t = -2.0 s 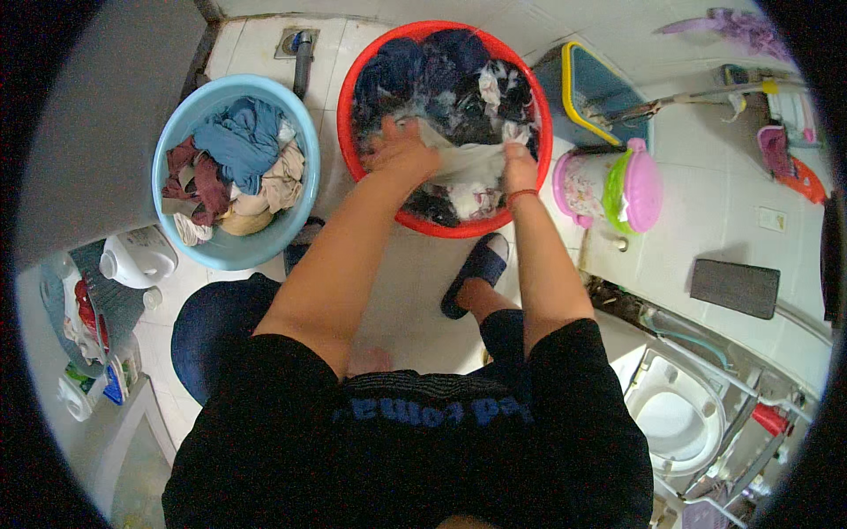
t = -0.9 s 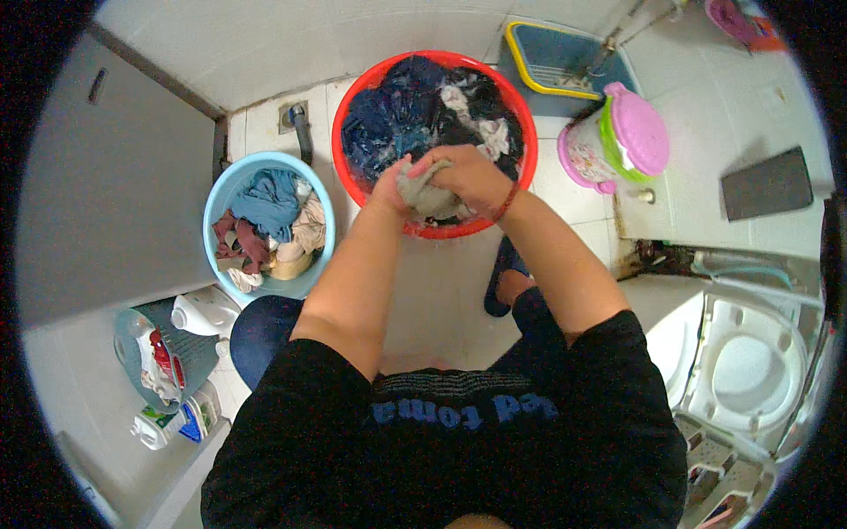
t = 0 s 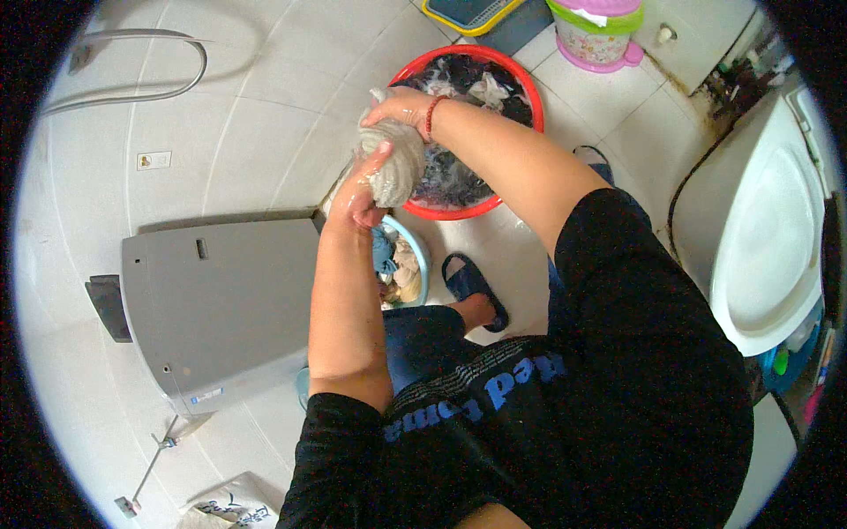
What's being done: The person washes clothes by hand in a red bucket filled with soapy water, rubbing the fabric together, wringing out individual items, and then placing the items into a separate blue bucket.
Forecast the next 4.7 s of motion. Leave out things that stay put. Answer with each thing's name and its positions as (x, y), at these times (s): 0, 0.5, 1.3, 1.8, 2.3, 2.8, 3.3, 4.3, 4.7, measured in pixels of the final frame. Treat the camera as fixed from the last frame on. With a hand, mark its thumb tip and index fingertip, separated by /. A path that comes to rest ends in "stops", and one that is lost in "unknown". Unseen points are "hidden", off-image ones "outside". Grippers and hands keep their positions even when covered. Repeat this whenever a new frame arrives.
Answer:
grey-beige garment: (394, 159) (399, 138) (397, 260) stops
large white garment with pink print: (487, 91) (487, 91) (495, 137) (513, 150) (457, 151) (348, 77) (475, 153) (380, 124) (330, 78)
left hand: (378, 138)/(397, 137) (422, 154)/(401, 141) (351, 226)/(340, 218) (374, 230)/(365, 219) (388, 209)/(377, 193) (405, 203)/(395, 182) (388, 220)/(379, 201) (431, 186)/(398, 150) (413, 140)/(420, 130)
right hand: (362, 121)/(361, 122) (378, 120)/(378, 113) (467, 114)/(470, 100) (525, 184)/(523, 174) (449, 138)/(446, 130) (166, 31)/(187, 10) (462, 137)/(461, 127) (302, 102)/(324, 82) (88, 60)/(111, 39)

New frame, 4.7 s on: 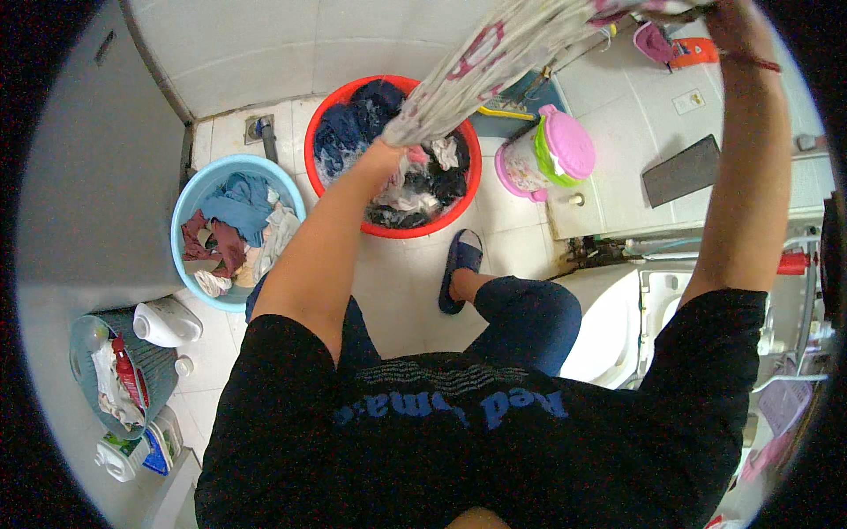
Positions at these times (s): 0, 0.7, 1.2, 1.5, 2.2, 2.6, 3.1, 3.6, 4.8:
large white garment with pink print: (483, 63) (463, 87) (476, 94) (418, 169) (398, 203) (395, 219) (435, 133) (433, 134) (366, 222)
left hand: (417, 145)/(414, 140) (385, 124)/(383, 115) (429, 158)/(423, 138) (399, 162)/(396, 135) (387, 221)/(389, 194) (380, 228)/(379, 220) (398, 150)/(418, 153) (393, 107)/(429, 107) (377, 238)/(378, 224)

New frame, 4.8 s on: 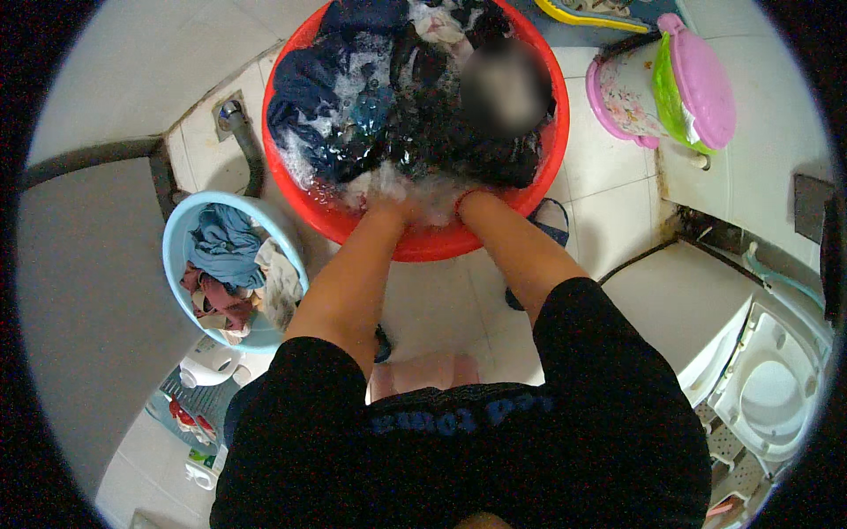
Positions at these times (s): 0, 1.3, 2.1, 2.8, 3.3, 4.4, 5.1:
large white garment with pink print: (404, 192) (347, 136) (374, 172) (393, 179) (392, 153) (405, 142) (446, 212)
left hand: (421, 214)/(421, 190) (295, 134)/(345, 102) (409, 209)/(398, 178) (375, 165)/(415, 166) (318, 152)/(381, 114) (484, 243)/(442, 195) (522, 295)/(474, 193)
right hand: (448, 224)/(450, 201) (303, 253)/(305, 207) (425, 208)/(423, 176) (402, 213)/(399, 196) (531, 98)/(510, 72) (447, 77)/(456, 26) (537, 46)/(476, 67)

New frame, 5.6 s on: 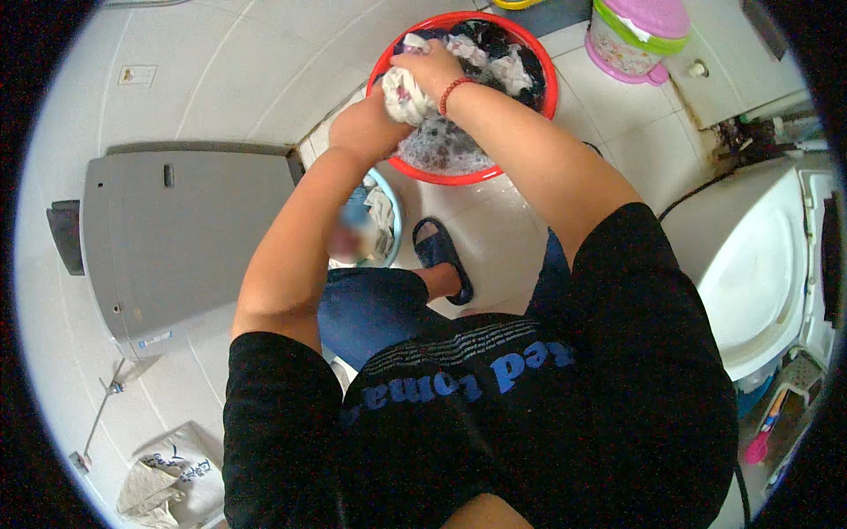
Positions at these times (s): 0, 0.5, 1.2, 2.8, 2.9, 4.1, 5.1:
large white garment with pink print: (406, 93) (334, 229) (338, 223) stops
small white garment with pink print: (479, 57) (500, 68) (500, 89) (487, 130) (484, 136) (431, 59) (499, 92)
left hand: (404, 125)/(382, 90) (321, 203)/(313, 194) (376, 192)/(370, 168) (447, 138)/(432, 124) (448, 146)/(435, 126) (347, 53)/(349, 31) (450, 119)/(470, 115)
right hand: (392, 63)/(410, 56) (503, 66)/(504, 64) (495, 126)/(502, 113) (482, 114)/(474, 100) (481, 121)/(471, 106) (379, 67)/(351, 37) (424, 78)/(412, 78)

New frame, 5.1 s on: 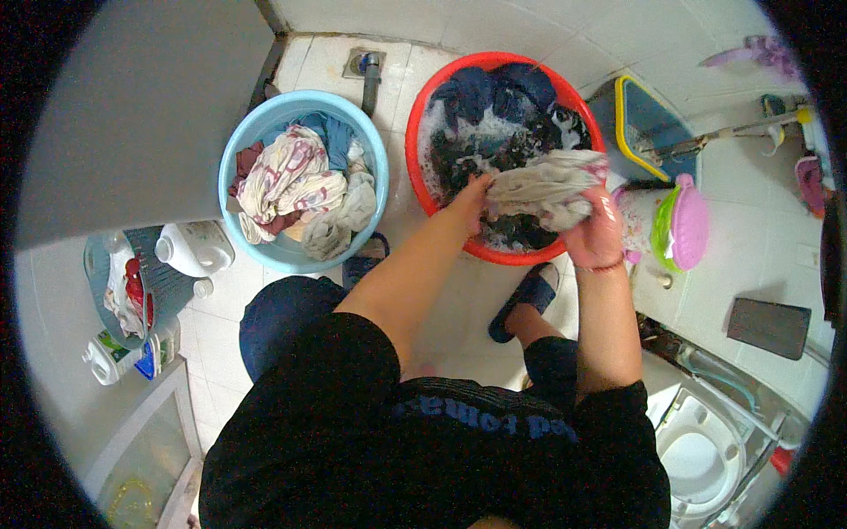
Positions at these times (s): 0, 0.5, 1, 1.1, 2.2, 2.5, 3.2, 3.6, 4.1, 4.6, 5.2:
small white garment with pink print: (545, 188) (537, 181) (564, 191) (558, 190) (531, 190) (505, 175) (495, 195) (491, 213) (531, 204) (551, 201) (580, 115)
left hand: (490, 171)/(501, 177) (531, 138)/(564, 147) (548, 163)/(565, 168) (548, 166)/(549, 165) (490, 156)/(510, 152) (513, 138)/(540, 138) (475, 196)/(478, 184) (460, 214)/(455, 208) (511, 163)/(529, 176) (596, 204)/(580, 220) (573, 187)/(578, 166)
right hand: (589, 190)/(567, 161) (515, 215)/(542, 164) (582, 147)/(566, 147) (579, 157)/(565, 160) (562, 193)/(556, 164) (485, 204)/(503, 159) (522, 204)/(520, 177) (501, 208)/(500, 204) (587, 219)/(566, 198) (602, 182)/(585, 173) (606, 127)/(614, 121)

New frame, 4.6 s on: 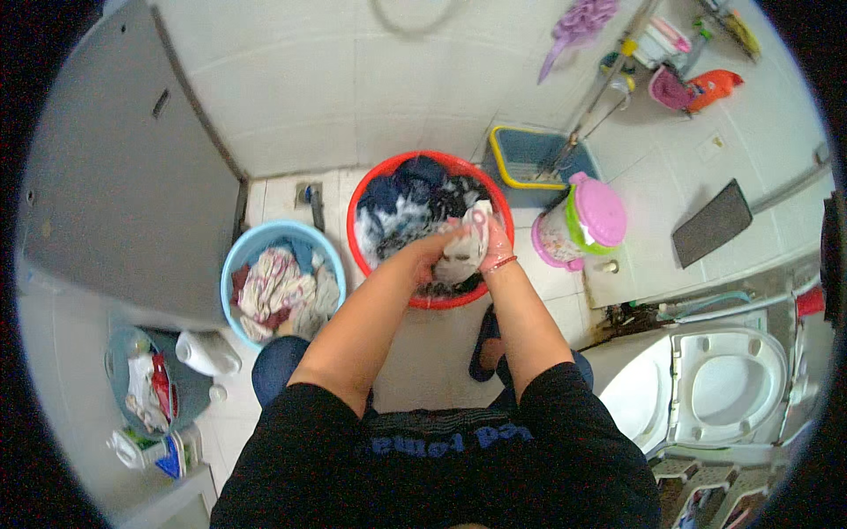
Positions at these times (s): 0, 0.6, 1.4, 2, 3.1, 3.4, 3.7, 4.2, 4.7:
small white garment with pink print: (464, 246) (454, 175) (286, 275) stops
left hand: (470, 224)/(475, 243) (443, 219)/(443, 206) (273, 295)/(267, 289) (381, 212)/(384, 212) (388, 207)/(388, 212) (389, 211)/(384, 210) (395, 211)/(390, 209) (383, 227)/(376, 220) (400, 279)/(403, 261)
right hand: (477, 210)/(466, 211) (453, 173)/(462, 166) (730, 217)/(717, 207) outside unknown

